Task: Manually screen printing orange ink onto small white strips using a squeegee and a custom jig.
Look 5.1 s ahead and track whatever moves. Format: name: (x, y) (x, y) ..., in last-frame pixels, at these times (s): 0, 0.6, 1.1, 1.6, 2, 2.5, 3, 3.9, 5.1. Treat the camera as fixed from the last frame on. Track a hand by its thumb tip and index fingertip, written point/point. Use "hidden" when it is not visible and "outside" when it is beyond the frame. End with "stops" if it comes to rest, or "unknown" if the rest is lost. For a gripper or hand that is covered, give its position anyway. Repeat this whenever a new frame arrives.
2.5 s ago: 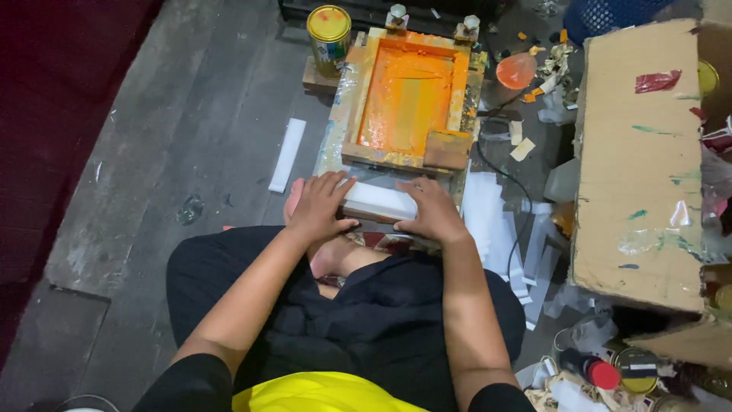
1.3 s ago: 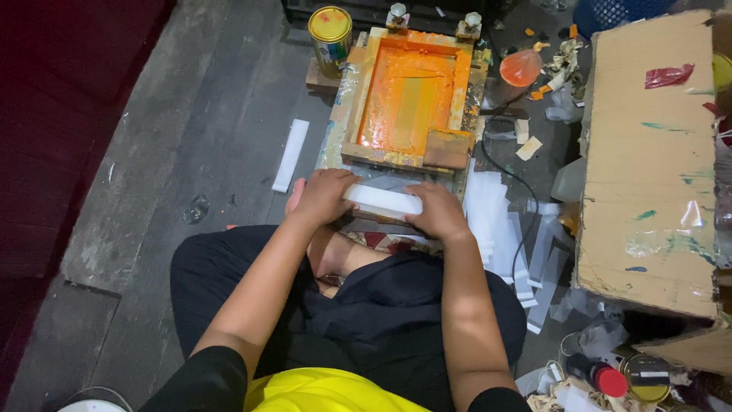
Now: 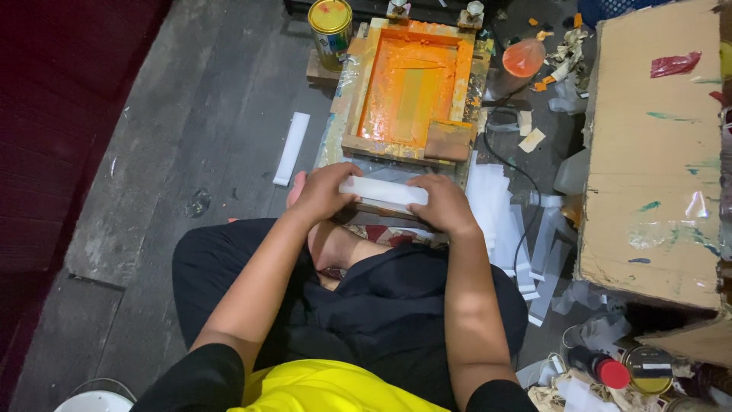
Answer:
translucent white strip: (384, 190) (377, 184) (382, 179) (416, 191) (410, 195) (358, 178) (365, 173) (374, 170) (374, 166)
left hand: (355, 201)/(359, 176) (344, 190)/(341, 173) (335, 185)/(327, 171) (366, 199)/(357, 185) (360, 195)/(351, 184) (314, 170)/(305, 163) (315, 178)/(309, 171) (323, 176)/(314, 172) (322, 156)/(338, 153)
right hand: (411, 207)/(407, 185) (416, 199)/(412, 175) (438, 167)/(437, 164) (386, 195)/(375, 181) (388, 187)/(375, 181) (408, 173)/(399, 165) (412, 173)/(411, 166) (418, 170)/(430, 146) (424, 164)/(431, 149)

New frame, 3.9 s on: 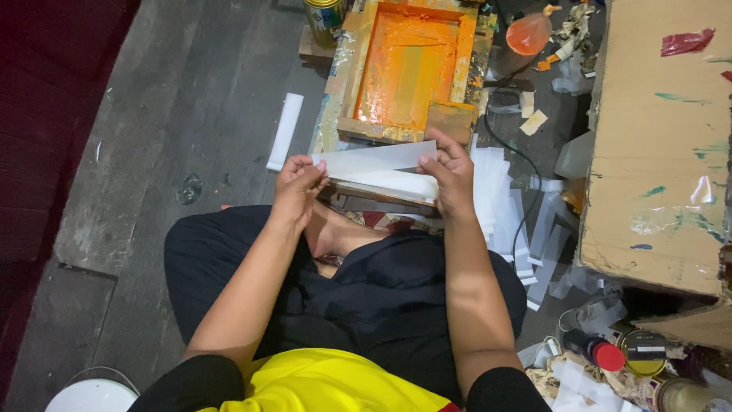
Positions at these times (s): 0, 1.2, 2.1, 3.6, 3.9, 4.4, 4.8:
translucent white strip: (374, 158) (374, 153) (380, 163) (371, 178) (371, 177) (373, 167) (386, 138)
wooden screen frame with orange ink: (412, 72) (412, 72) (412, 72) (407, 67) (405, 68) (405, 52) (407, 42)
wooden squeegee: (450, 122) (450, 122) (450, 122) (440, 115) (440, 117) (453, 95) (461, 82)
left hand: (321, 165)/(311, 160) (319, 144)/(336, 140) (336, 160)/(344, 159) (354, 207)/(357, 200) (358, 209)/(360, 200) (359, 201)/(360, 191) (375, 167)/(375, 156)
right hand: (421, 157)/(433, 131) (426, 151)/(434, 135) (408, 144)/(401, 141) (410, 144)/(405, 99) (413, 146)/(407, 103) (411, 121)/(417, 93) (416, 103)/(427, 82)

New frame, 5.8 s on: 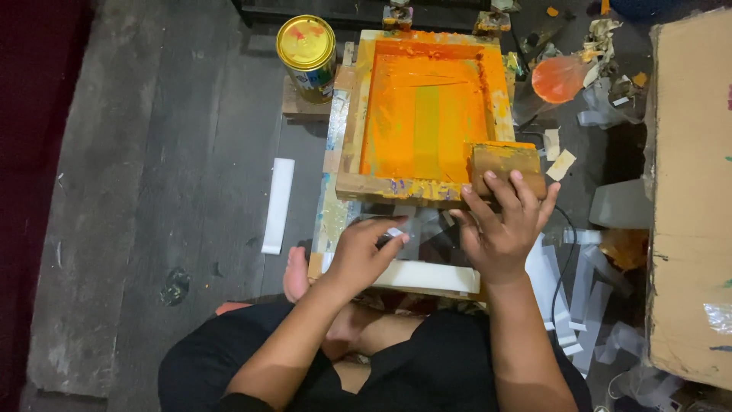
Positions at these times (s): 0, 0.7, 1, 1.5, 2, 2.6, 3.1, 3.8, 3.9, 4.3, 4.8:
wooden screen frame with orange ink: (428, 118) (426, 114) (425, 113) (425, 114) (425, 114) (426, 114) (426, 114) (425, 115) (425, 115) (421, 127) (424, 133)
wooden squeegee: (507, 169) (504, 167) (503, 167) (502, 168) (504, 169) (503, 169) (503, 169) (500, 168) (501, 169) (484, 184) (476, 196)
left hand: (404, 242)/(403, 226) (417, 259)/(404, 220) (418, 263)/(405, 220) (418, 265)/(406, 219) (418, 264)/(407, 220) (419, 264)/(410, 222) (419, 264)/(410, 227) (404, 241)/(391, 238) (362, 217)/(355, 230) (355, 206)/(339, 163) (369, 207)/(349, 160)
right hand: (450, 204)/(460, 187) (449, 203)/(457, 189) (448, 204)/(457, 189) (449, 203)/(456, 189) (449, 205)/(456, 190) (446, 204)/(457, 189) (447, 206)/(457, 191) (448, 208)/(470, 183) (446, 207)/(471, 180) (442, 218)/(460, 177) (436, 222)/(454, 176)

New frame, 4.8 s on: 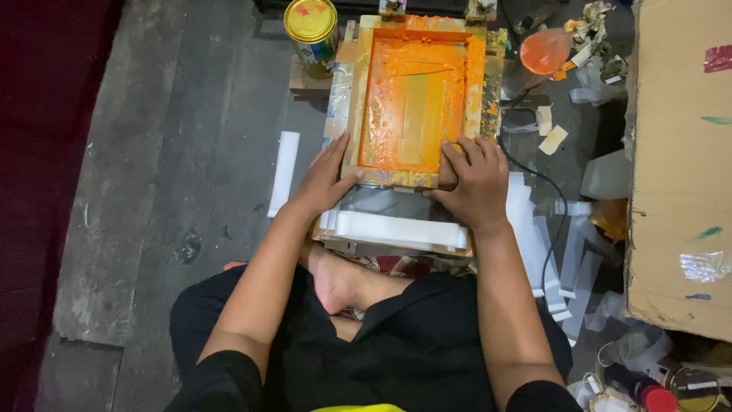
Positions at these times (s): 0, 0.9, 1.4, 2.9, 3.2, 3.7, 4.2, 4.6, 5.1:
wooden squeegee: (464, 164) (456, 173) (455, 173) (455, 172) (454, 172) (454, 172) (454, 164) (430, 116) (429, 148)
right hand: (428, 189)/(442, 144) (444, 195)/(441, 151) (447, 198)/(440, 148) (444, 192)/(438, 147) (444, 191)/(438, 147) (445, 196)/(439, 148) (457, 179)/(435, 145) (424, 129)/(418, 93) (425, 167)/(413, 127)

